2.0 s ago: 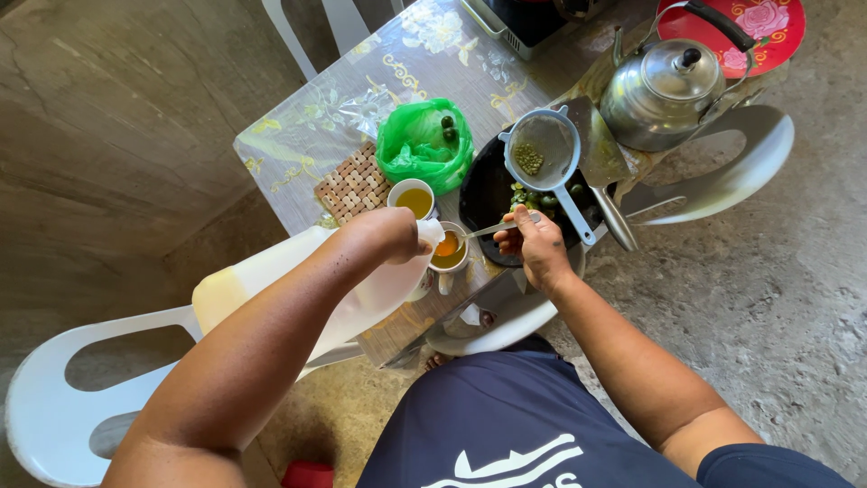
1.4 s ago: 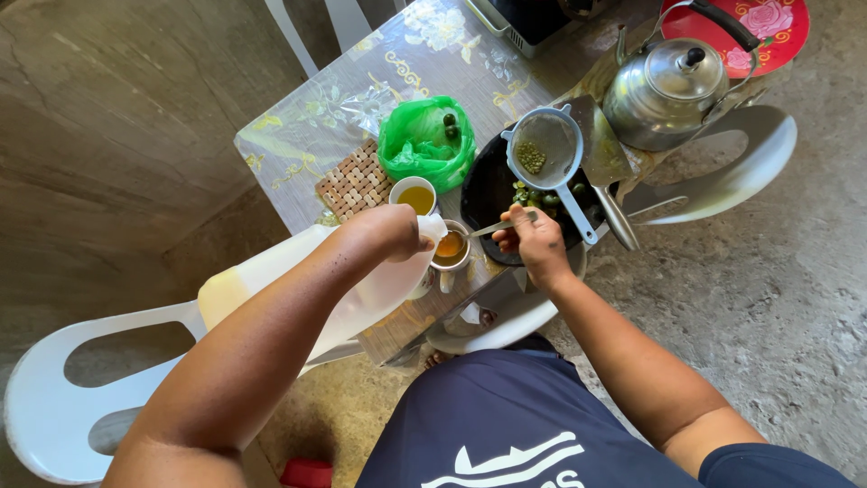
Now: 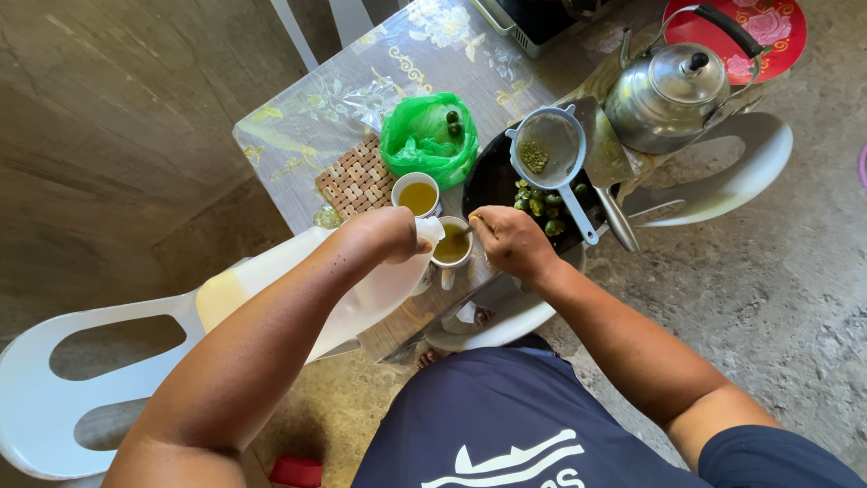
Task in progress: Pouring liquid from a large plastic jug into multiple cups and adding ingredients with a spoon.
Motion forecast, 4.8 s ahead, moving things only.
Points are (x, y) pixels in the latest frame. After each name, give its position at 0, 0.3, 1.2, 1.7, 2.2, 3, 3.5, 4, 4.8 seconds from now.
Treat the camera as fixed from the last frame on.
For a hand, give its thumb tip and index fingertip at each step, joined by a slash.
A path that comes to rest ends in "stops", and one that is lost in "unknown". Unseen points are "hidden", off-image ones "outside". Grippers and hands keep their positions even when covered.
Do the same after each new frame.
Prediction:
metal spoon: (467, 230) (466, 230) (466, 236) (468, 239) (475, 233) (474, 236) (469, 231) (487, 224) (469, 240)
right hand: (471, 224)/(473, 226) (475, 223)/(471, 222) (469, 233)/(468, 232) (471, 234)/(470, 233) (477, 229)/(479, 230) (475, 227)/(477, 230) (476, 225)/(476, 226) (507, 210)/(501, 212) (474, 232)/(473, 232)

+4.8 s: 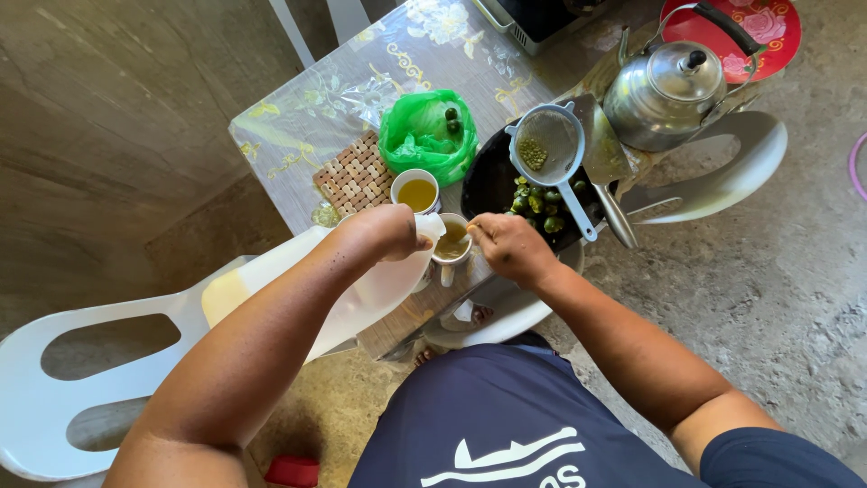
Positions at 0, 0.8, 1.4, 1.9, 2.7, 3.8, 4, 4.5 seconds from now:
large translucent plastic jug: (329, 286) (329, 286) (332, 286) (331, 288) (323, 264) (312, 234) stops
metal spoon: (467, 236) (469, 239) (488, 218) (495, 221) (478, 181) (465, 167) stops
left hand: (429, 247)/(399, 244) (428, 247)/(397, 246) (429, 246)/(397, 243) (425, 245)/(392, 244) (413, 209)/(378, 216) (406, 188)/(372, 193) stops
right hand: (472, 228)/(471, 228) (471, 230)/(471, 232) (509, 208)/(500, 208) (540, 203)/(528, 207) (522, 163)/(510, 166) (503, 149)/(494, 154) stops

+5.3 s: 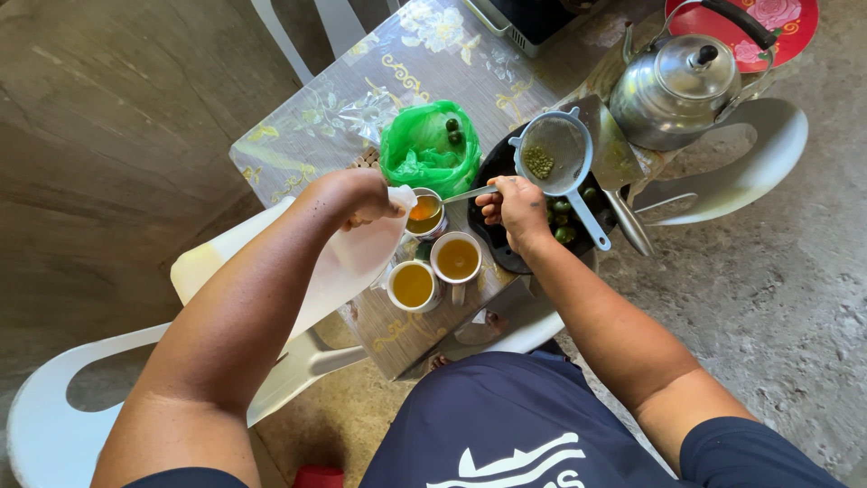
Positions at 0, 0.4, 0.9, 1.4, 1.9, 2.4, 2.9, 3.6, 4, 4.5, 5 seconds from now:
large translucent plastic jug: (305, 263) (309, 266) (315, 269) (319, 270) (320, 272) (321, 274) (322, 274) stops
metal spoon: (463, 197) (445, 203) (442, 200) (438, 201) (439, 202) (445, 199) (446, 203) (443, 193) (443, 192) (443, 191) (451, 184)
left hand: (405, 214)/(386, 208) (407, 212)/(382, 210) (410, 213)/(384, 211) (410, 212)/(378, 217) stops
right hand: (499, 179)/(491, 182) (463, 187)/(457, 191) (447, 193)/(445, 195) (440, 197)/(442, 198) (440, 195)/(441, 195) (449, 188)/(449, 190) (448, 193)/(450, 194) (445, 187)/(447, 188) (445, 185)/(448, 188) (444, 185)/(448, 187) (459, 171)/(456, 174)

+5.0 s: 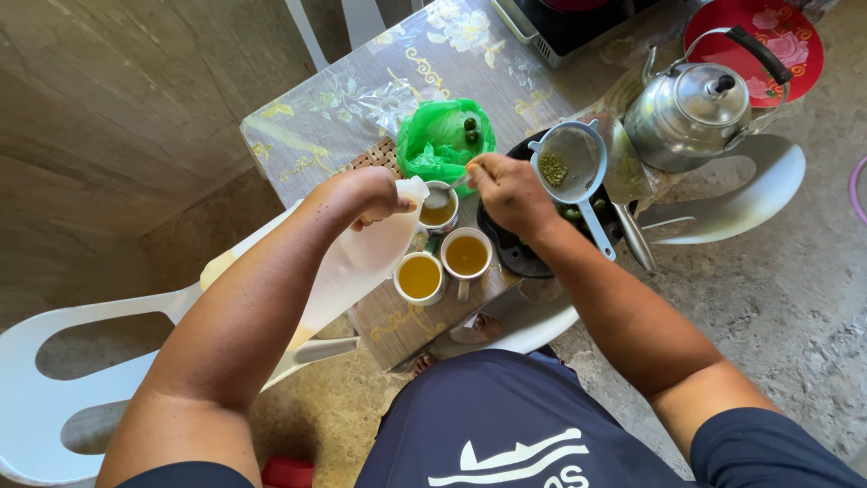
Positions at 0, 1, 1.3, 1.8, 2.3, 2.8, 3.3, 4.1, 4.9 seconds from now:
large translucent plastic jug: (328, 268) (328, 270) (328, 271) (331, 273) (335, 273) (333, 275) (335, 276) (339, 276) (324, 289)
metal spoon: (461, 182) (474, 192) (475, 189) (482, 179) (457, 196) (453, 191) (444, 190) (451, 197) (469, 185)
left hand: (415, 209)/(381, 213) (415, 209)/(377, 216) (414, 209)/(376, 216) (413, 209)/(374, 217) (412, 210)/(375, 219) (408, 209)/(370, 220) (408, 210)/(369, 222) (404, 208)/(365, 222) (373, 216)/(342, 241)
right hand: (470, 169)/(467, 172) (505, 175)/(494, 178) (518, 176)/(508, 177) (528, 167)/(518, 167) (462, 180)/(461, 185) (454, 182)/(457, 184) (446, 180)/(450, 183) (453, 185)/(454, 187) (489, 180)/(483, 176)

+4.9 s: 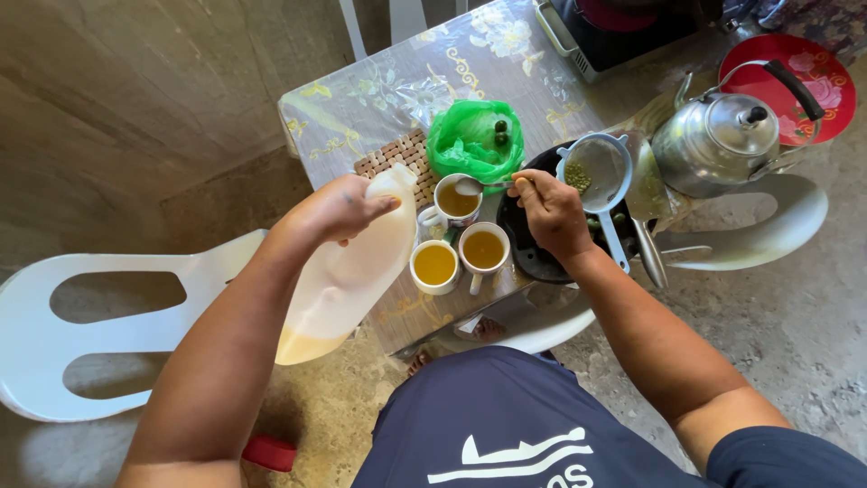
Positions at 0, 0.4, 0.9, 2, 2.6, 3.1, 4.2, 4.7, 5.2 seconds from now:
large translucent plastic jug: (341, 268) (329, 273) (319, 287) (282, 281) (279, 280) (274, 274) stops
metal spoon: (497, 184) (509, 176) (440, 200) (443, 201) (443, 203) (439, 200) (431, 202) stops
left hand: (399, 203)/(364, 224) (367, 197)/(355, 212) (377, 222)/(338, 240) (385, 234)/(347, 242) (383, 236)/(347, 242) (381, 233)/(347, 238) stops
right hand: (518, 182)/(513, 177) (556, 166)/(544, 167) (480, 175)/(470, 180) (478, 178)/(470, 184) (477, 179)/(468, 184) (474, 177)/(467, 182) stops

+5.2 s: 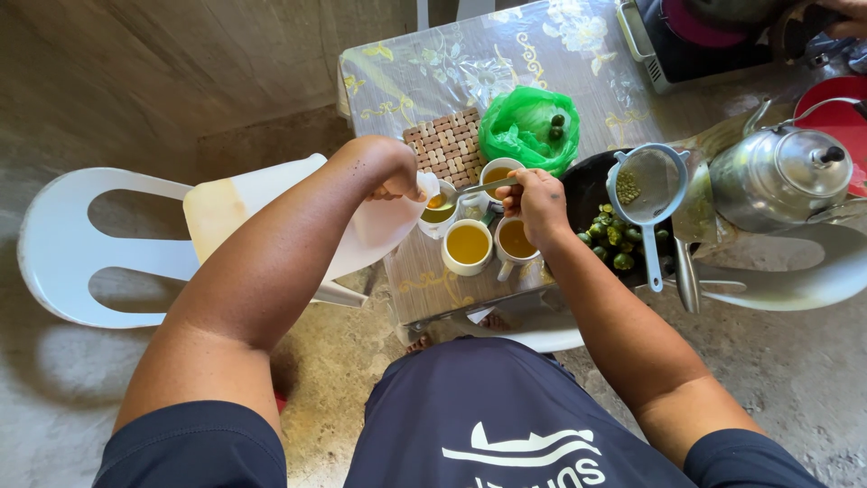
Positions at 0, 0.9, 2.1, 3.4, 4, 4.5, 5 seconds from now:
large translucent plastic jug: (312, 221) (314, 220) (321, 230) (321, 232) (321, 235) stops
metal spoon: (478, 188) (479, 189) (456, 188) (463, 192) (454, 194) (460, 204) (462, 203)
right hand: (521, 171)/(512, 173) (521, 172)/(513, 175) (464, 183)/(462, 181) (474, 186)/(469, 187) (463, 196)/(462, 194) stops

